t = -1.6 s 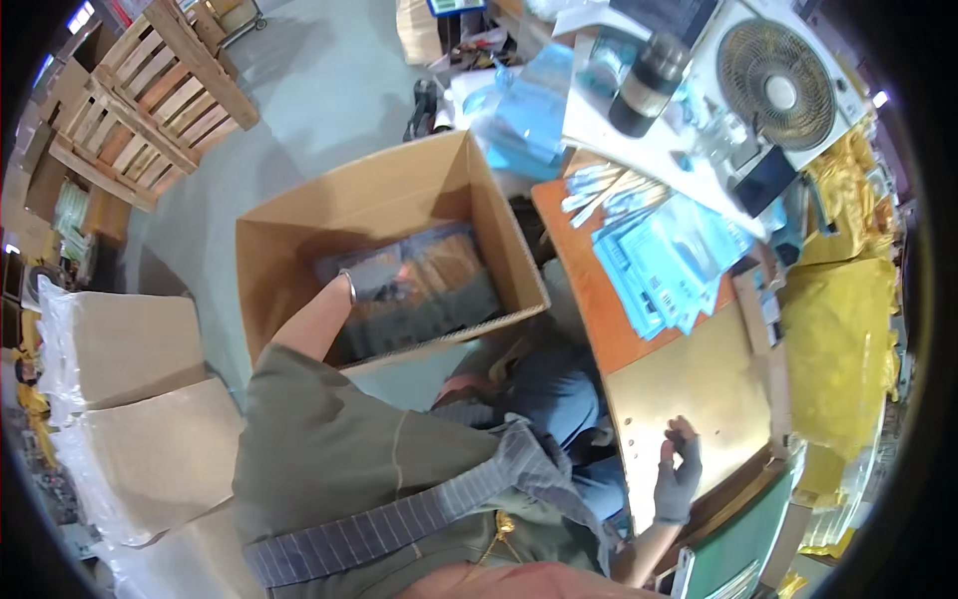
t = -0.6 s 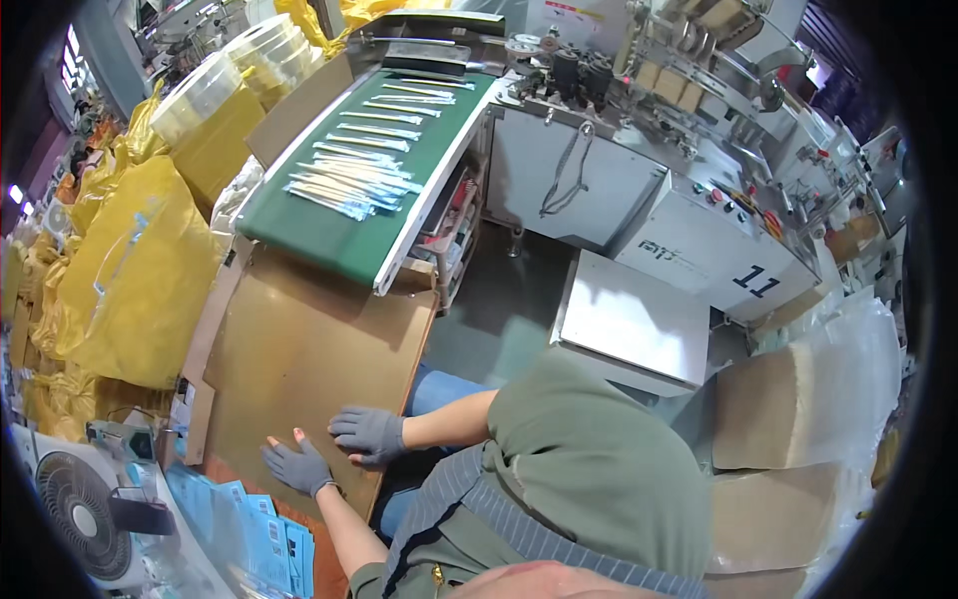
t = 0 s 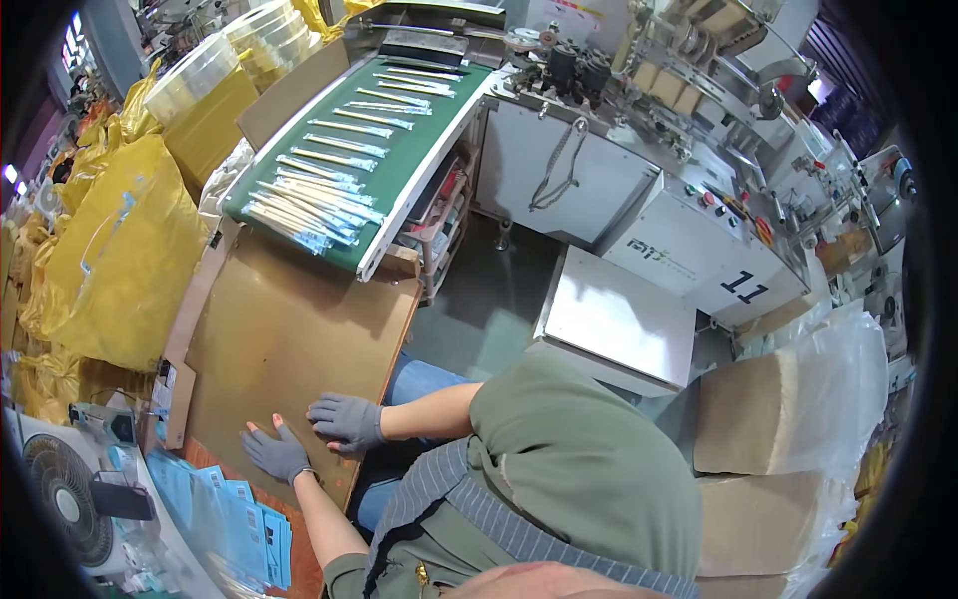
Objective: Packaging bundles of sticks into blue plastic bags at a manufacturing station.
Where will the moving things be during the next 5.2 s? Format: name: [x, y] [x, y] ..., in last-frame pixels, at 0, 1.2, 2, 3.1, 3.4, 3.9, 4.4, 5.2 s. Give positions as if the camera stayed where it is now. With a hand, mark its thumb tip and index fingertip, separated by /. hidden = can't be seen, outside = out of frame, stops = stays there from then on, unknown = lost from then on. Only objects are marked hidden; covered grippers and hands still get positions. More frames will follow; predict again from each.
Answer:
bundle of wrapped sticks: [311, 208] [311, 208] [311, 208] [311, 208] [311, 208] [262, 328] [267, 371] [267, 371]
right hand: [334, 448]/[320, 431] [336, 443]/[320, 427] [333, 445]/[319, 430] [340, 437]/[325, 423] [299, 404]/[280, 367] [274, 320]/[285, 296] [348, 374]/[336, 354] [344, 386]/[335, 369]

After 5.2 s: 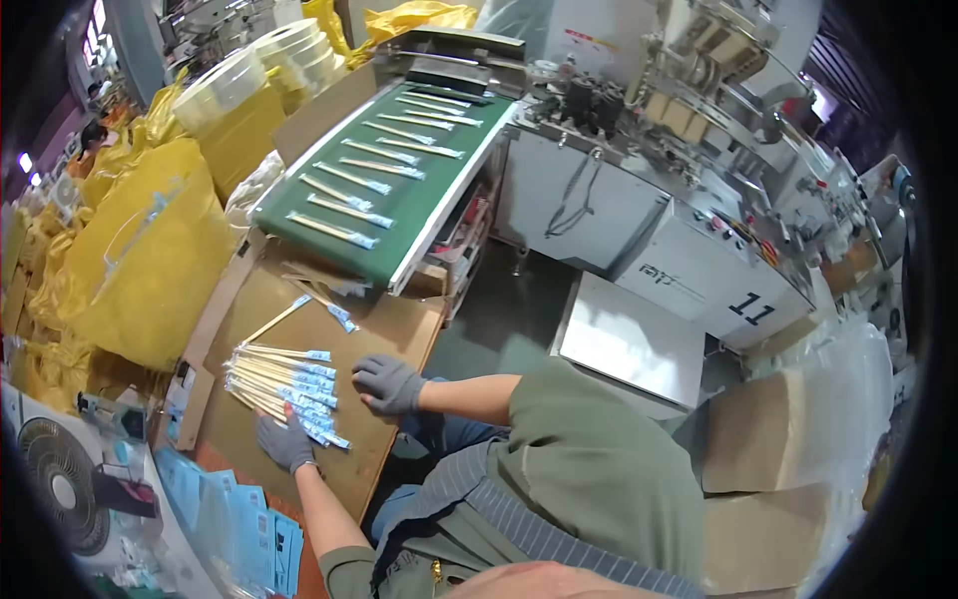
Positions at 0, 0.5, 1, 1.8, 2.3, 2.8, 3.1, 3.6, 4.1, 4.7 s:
bundle of wrapped sticks: [284, 386] [284, 386] [284, 386] [284, 386] [284, 386] [302, 381] [230, 393] [259, 440] [377, 502] [376, 525]
left hand: [287, 407]/[256, 409] [286, 407]/[256, 408] [287, 408]/[257, 409] [305, 407]/[268, 404] [312, 392]/[272, 389] [267, 369]/[281, 368] [255, 393]/[227, 389] [299, 437]/[260, 412] [314, 505]/[313, 500] [260, 557]/[263, 567]
right hand: [366, 398]/[359, 381] [367, 397]/[359, 380] [370, 398]/[361, 383] [396, 152]/[413, 120] [346, 240]/[333, 223] [280, 372]/[296, 348] [243, 387]/[237, 373] [267, 459]/[236, 416] [309, 455]/[319, 459] [303, 479]/[316, 477]

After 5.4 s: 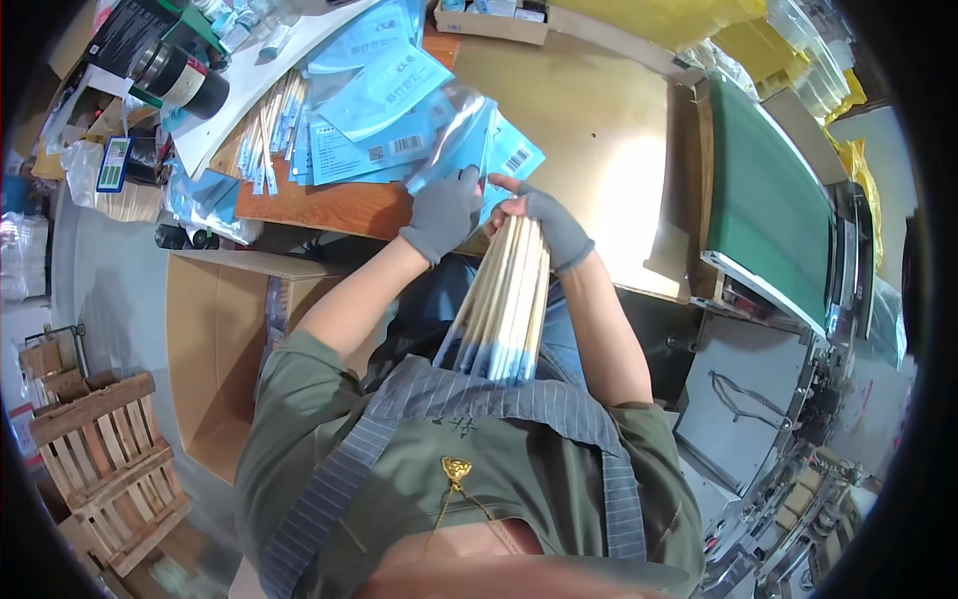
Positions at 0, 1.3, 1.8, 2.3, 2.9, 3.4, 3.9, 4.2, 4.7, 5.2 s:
bundle of wrapped sticks: [500, 299] [527, 311] [512, 229] [268, 421] [274, 349] hidden hidden hidden hidden hidden
blue plastic bag: [457, 147] [453, 240] [518, 164] [377, 331] [267, 350] hidden hidden hidden hidden hidden
bundle of wrapped sticks: hidden hidden [794, 247] [794, 247] [794, 247] [794, 247] [794, 247] [794, 247] [646, 161] [598, 138]
blue plastic bag: [506, 157] [482, 183] [482, 183] [482, 183] [482, 183] [482, 183] [410, 140] [422, 133] [413, 135] [413, 135]
left hand: [482, 188]/[470, 188] [489, 288]/[508, 226] [441, 146]/[449, 113] [319, 272]/[380, 225] [266, 362]/[266, 349] [367, 223]/[358, 199] [392, 186]/[376, 144] [434, 137]/[417, 99] [565, 162]/[551, 124] [561, 154]/[547, 118]
right hand: [511, 204]/[491, 179] [550, 281]/[568, 280] [628, 91]/[615, 88] [420, 484]/[370, 489] [433, 286]/[410, 254] [554, 246]/[580, 217] [544, 250]/[577, 218] [544, 251]/[578, 218] [643, 141]/[676, 139] [615, 144]/[625, 145]

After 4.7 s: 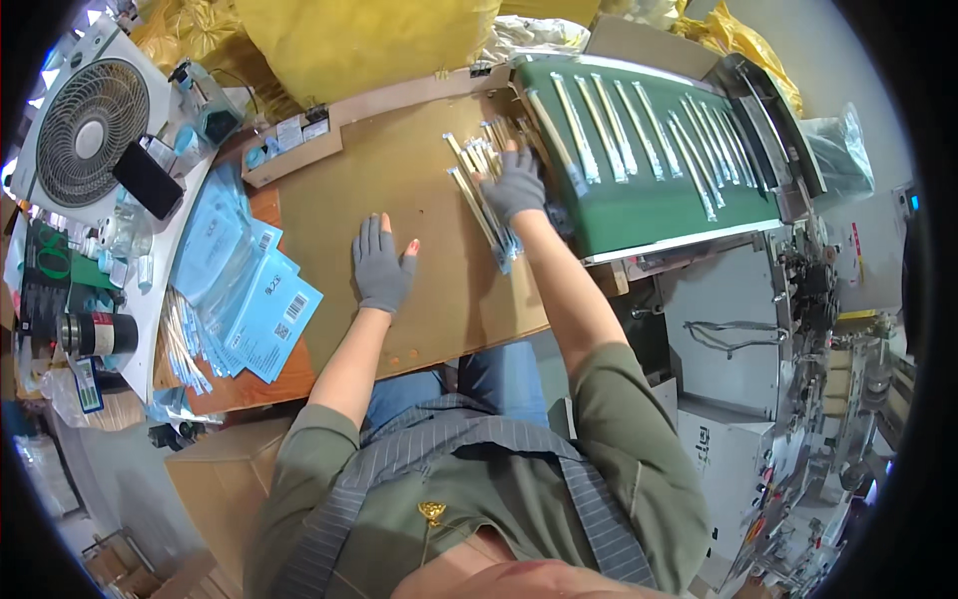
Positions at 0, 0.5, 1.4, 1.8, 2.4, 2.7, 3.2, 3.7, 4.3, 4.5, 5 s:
bundle of wrapped sticks: [486, 195] [416, 214] stops
left hand: [412, 243]/[382, 217] [408, 235]/[380, 209] [388, 221]/[362, 196] [393, 223]/[366, 196] [393, 224]/[365, 199] [395, 226]/[367, 200] [401, 230]/[371, 204] [402, 231]/[373, 204] [402, 231]/[372, 205] [400, 234]/[371, 207] [409, 238]/[377, 210]
right hand: [477, 175]/[513, 146] [441, 204]/[458, 193] [442, 343]/[471, 270] stops

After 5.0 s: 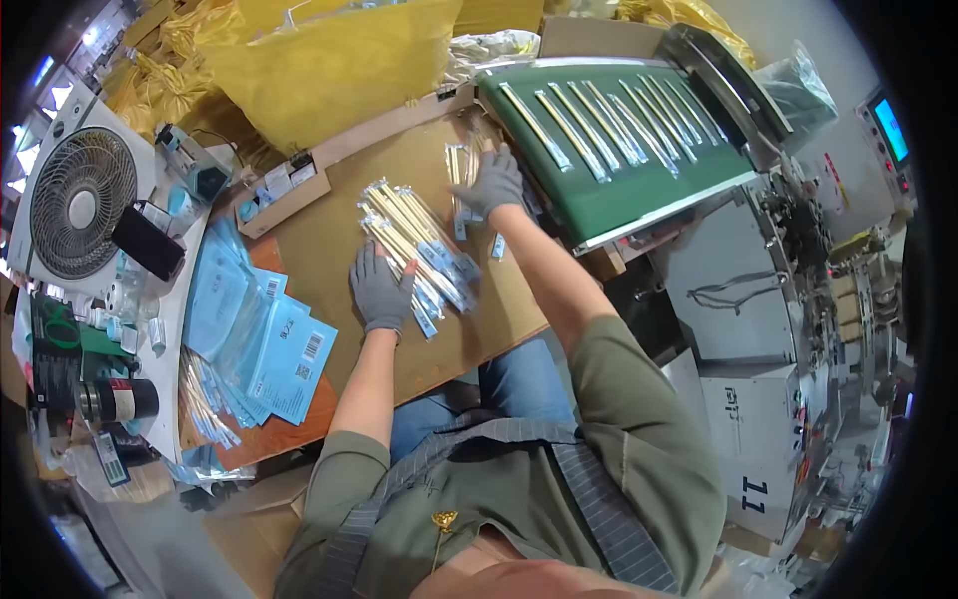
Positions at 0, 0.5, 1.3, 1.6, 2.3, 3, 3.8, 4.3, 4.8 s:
bundle of wrapped sticks: [416, 247] [416, 247] [416, 247] [432, 230] [383, 207] [416, 258] [457, 411] stops
blue plastic bag: [284, 359] [284, 359] [284, 359] [284, 359] [284, 359] [284, 359] [275, 366] [258, 363] [255, 366]
left hand: [415, 263]/[379, 241] [402, 263]/[370, 244] [405, 264]/[372, 243] [404, 247]/[371, 238] [397, 229]/[360, 189] [437, 303]/[411, 244] [318, 386]/[295, 364] [279, 364]/[277, 368] [255, 373]/[255, 373]
right hand: [455, 191]/[493, 149] [475, 144]/[490, 112] [595, 142]/[586, 128] [465, 182]/[482, 155] [393, 213]/[380, 195] [396, 298]/[398, 211] [406, 357]/[410, 363] [401, 358]/[407, 363] [399, 364]/[382, 360]

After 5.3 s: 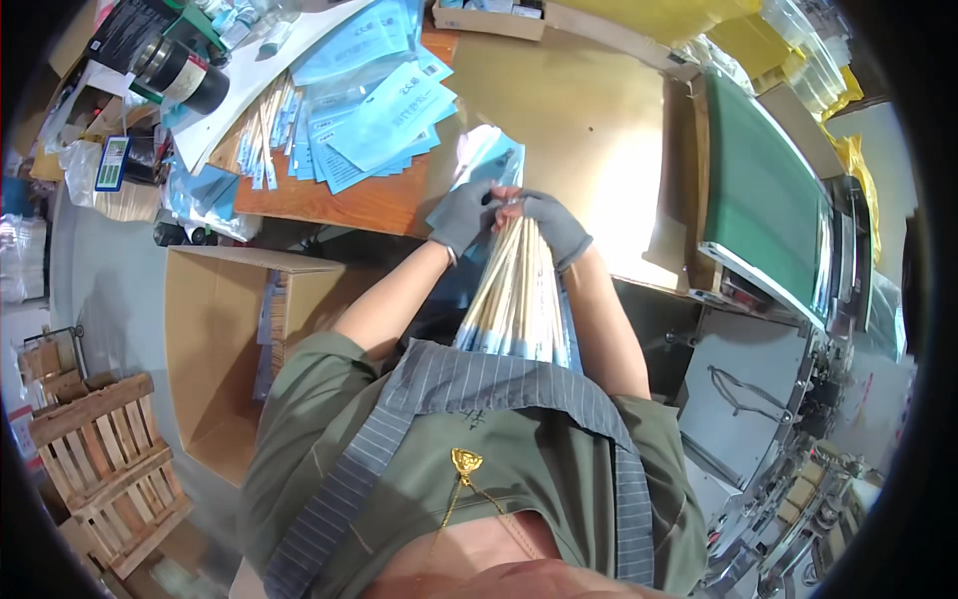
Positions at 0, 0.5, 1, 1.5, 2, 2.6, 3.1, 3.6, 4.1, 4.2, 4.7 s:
bundle of wrapped sticks: [513, 289] [519, 287] [556, 202] [499, 237] [225, 342] hidden hidden hidden hidden hidden hidden
blue plastic bag: [482, 168] [503, 169] [559, 197] [479, 252] [215, 373] hidden hidden hidden hidden hidden hidden
left hand: [502, 202]/[506, 196] [515, 264]/[525, 207] [544, 125]/[569, 63] [481, 162]/[549, 194] [193, 359]/[211, 339] [221, 226]/[226, 213] unknown
right hand: [511, 207]/[494, 191] [535, 236]/[519, 222] [641, 188]/[641, 176] [530, 215]/[517, 205] [515, 248]/[498, 186] [534, 247]/[558, 212] [506, 250]/[540, 211] [498, 248]/[530, 208] [488, 257]/[528, 198] [486, 251]/[523, 191] [508, 221]/[519, 202]

